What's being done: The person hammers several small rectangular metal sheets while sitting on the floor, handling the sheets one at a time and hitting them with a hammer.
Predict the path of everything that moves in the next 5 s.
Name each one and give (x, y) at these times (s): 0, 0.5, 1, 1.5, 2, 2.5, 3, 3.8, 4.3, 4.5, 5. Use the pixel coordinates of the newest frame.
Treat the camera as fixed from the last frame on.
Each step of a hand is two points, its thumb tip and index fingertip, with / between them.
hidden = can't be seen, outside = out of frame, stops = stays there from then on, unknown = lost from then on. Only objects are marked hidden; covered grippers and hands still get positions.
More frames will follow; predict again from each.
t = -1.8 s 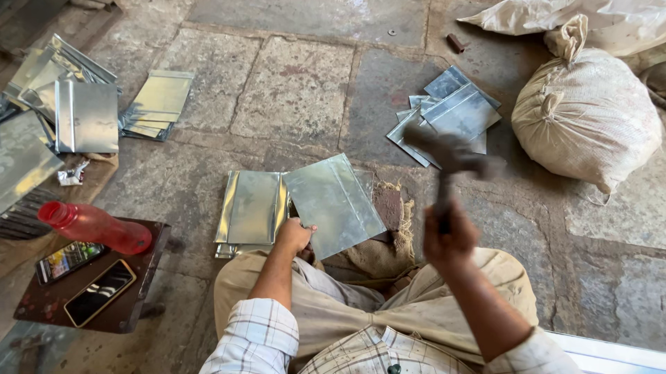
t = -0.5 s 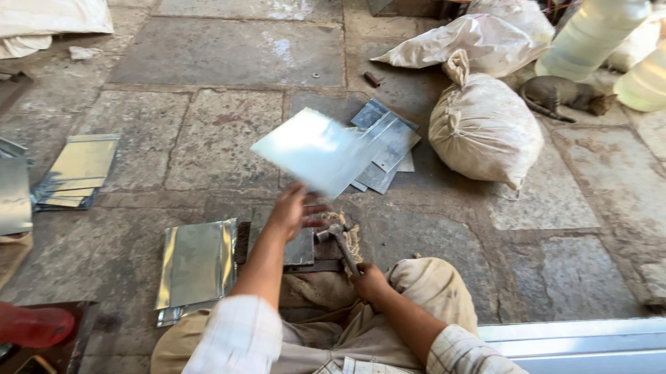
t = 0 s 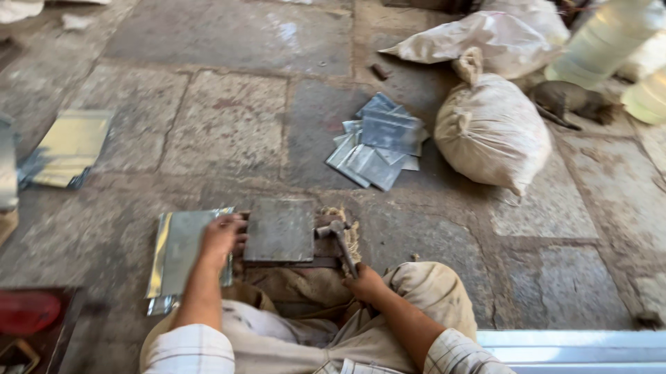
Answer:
hammer: (344, 247) (365, 252) (373, 255) (370, 256) (370, 258) (369, 257) (361, 254) (345, 253) stops
rectangular metal sheet: (189, 252) (201, 249) (205, 250) (204, 251) (203, 251) (201, 251) (193, 227) (268, 222) (273, 227) (270, 215) (275, 239)
left hand: (241, 215)/(242, 211) (158, 261)/(149, 276) (173, 263)/(160, 285) (176, 262)/(163, 284) (181, 263)/(170, 286) (176, 264)/(179, 284) (166, 242)/(164, 239) (247, 258)/(240, 248) (259, 251)/(259, 260) (255, 227)/(255, 233) (219, 251)/(237, 231)
right hand: (341, 278)/(351, 274) (356, 275)/(369, 270) (364, 271)/(376, 270) (361, 272)/(373, 272) (360, 273)/(372, 272) (359, 273)/(372, 272) (348, 269)/(362, 265) (339, 266)/(348, 255) (335, 267)/(338, 261) stops

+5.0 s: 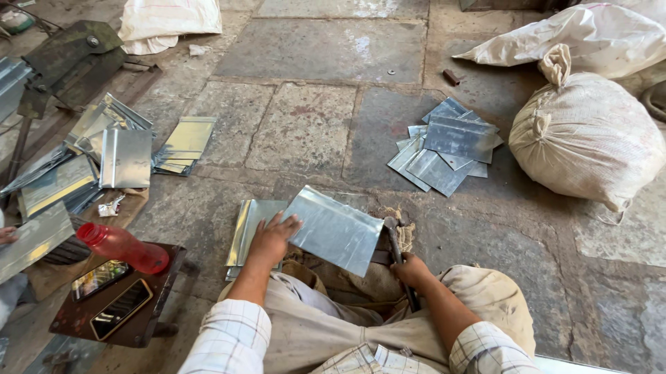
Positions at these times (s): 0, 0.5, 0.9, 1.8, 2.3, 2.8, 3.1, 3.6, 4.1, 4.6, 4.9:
hammer: (396, 249) (399, 250) (403, 250) (441, 207) (379, 251) (547, 283) (385, 220) (378, 251) (559, 280) (564, 199) (415, 246)
rectangular metal sheet: (332, 230) (333, 227) (332, 223) (318, 210) (319, 211) (321, 210) (320, 210) (319, 210) (323, 211) stops
left hand: (284, 234)/(300, 218) (301, 233)/(295, 240) (328, 245)/(325, 245) (311, 219)/(294, 234) (313, 220)/(294, 233) (312, 219)/(294, 232) (311, 218)/(295, 232) (311, 219)/(293, 232) (312, 220)/(297, 234) stops
right hand: (388, 265)/(394, 258) (391, 266)/(397, 261) (391, 265)/(396, 271) (436, 249)/(436, 250) (398, 272)/(399, 270) (446, 247)/(440, 248) (401, 252)/(403, 252) (396, 272)/(397, 270) (451, 239)/(454, 236) (482, 216)/(480, 215) (406, 268)/(409, 266)

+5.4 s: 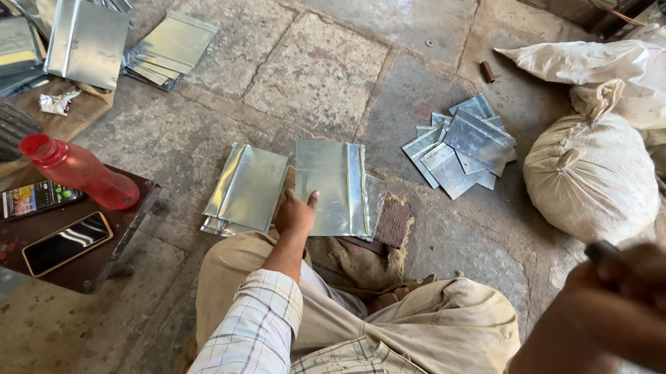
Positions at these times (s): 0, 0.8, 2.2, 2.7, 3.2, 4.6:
hammer: (614, 258) (632, 339) hidden (547, 205) (383, 226) (402, 230)
rectangular metal sheet: (331, 188) (332, 191) (336, 200) (335, 202) (337, 201) (339, 210)
left hand: (317, 193)/(290, 196) (318, 198)/(291, 198) (325, 205)/(291, 199) (325, 206)/(292, 196) (327, 201)/(293, 191) (329, 212)/(296, 200)
right hand: (578, 280)/(581, 273) (532, 271)/(537, 261) (572, 284)/(577, 273) (483, 247)/(477, 243) (393, 246)/(397, 240) (408, 245)/(407, 254)

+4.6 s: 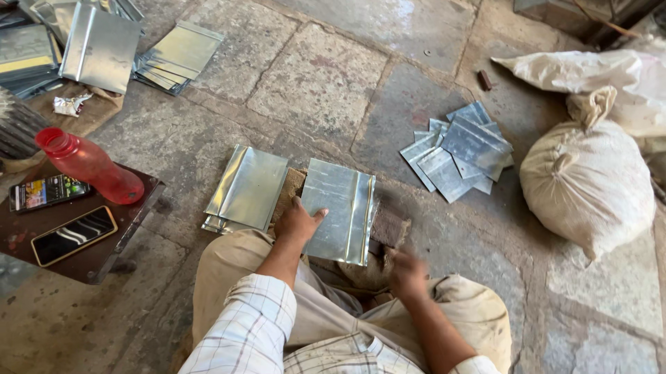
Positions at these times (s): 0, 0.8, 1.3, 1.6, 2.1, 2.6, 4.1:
hammer: (398, 231) (383, 219) (386, 214) (388, 211) (463, 192) (585, 163) (437, 154)
right hand: (403, 245)/(402, 254) (399, 241)/(396, 251) (622, 286)/(575, 260) (395, 236)/(392, 251) (575, 257)/(554, 239) (520, 204)/(502, 216) (421, 200)/(423, 206)

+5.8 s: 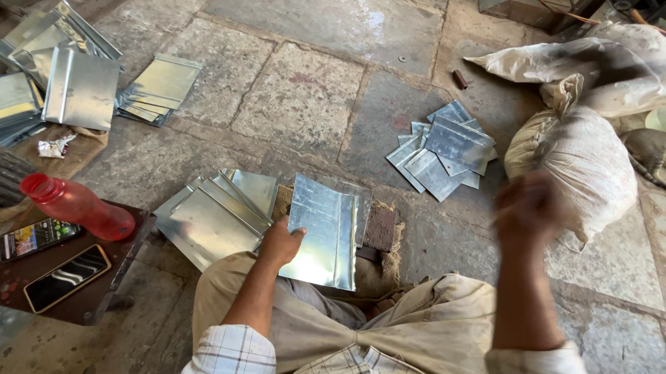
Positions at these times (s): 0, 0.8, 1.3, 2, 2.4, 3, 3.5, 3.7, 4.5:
hammer: (567, 119) (582, 100) (396, 196) (403, 189) (615, 175) (576, 151) (398, 188) (557, 119) (510, 120)
right hand: (529, 181)/(514, 192) (539, 167)/(531, 160) (400, 231)/(400, 235) (406, 230)/(408, 232) (612, 185)/(582, 187) (557, 173)/(559, 158) (405, 230)/(407, 229) (503, 180)/(497, 183) (495, 165)/(490, 156)

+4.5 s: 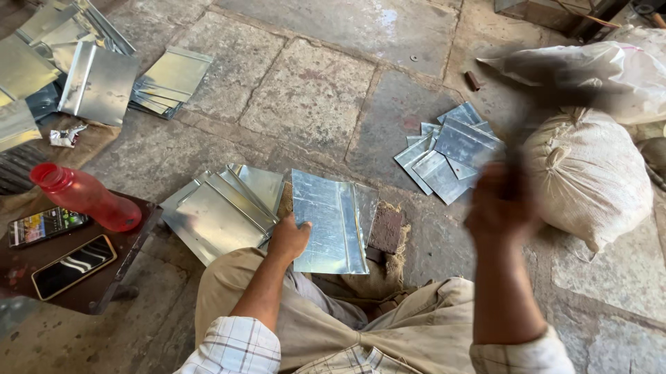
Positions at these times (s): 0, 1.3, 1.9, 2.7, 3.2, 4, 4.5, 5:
hammer: (526, 125) (427, 172) (386, 214) (386, 213) (525, 245) (396, 229) (607, 218) (460, 149)
rectangular metal sheet: (328, 222) (326, 219) (327, 214) (328, 214) (324, 212) stops
left hand: (309, 222)/(301, 217) (306, 218)/(297, 209) (305, 218)/(295, 199) (305, 218)/(292, 197) (303, 214)/(287, 194) (301, 213)/(289, 193) (300, 212)/(286, 189) (299, 210)/(286, 188)
right hand: (508, 171)/(503, 161) (423, 202)/(429, 216) (396, 232)/(398, 225) (395, 243)/(402, 225) (438, 228)/(435, 227) (405, 243)/(405, 236) (532, 215)/(548, 210) (457, 196)/(463, 203)

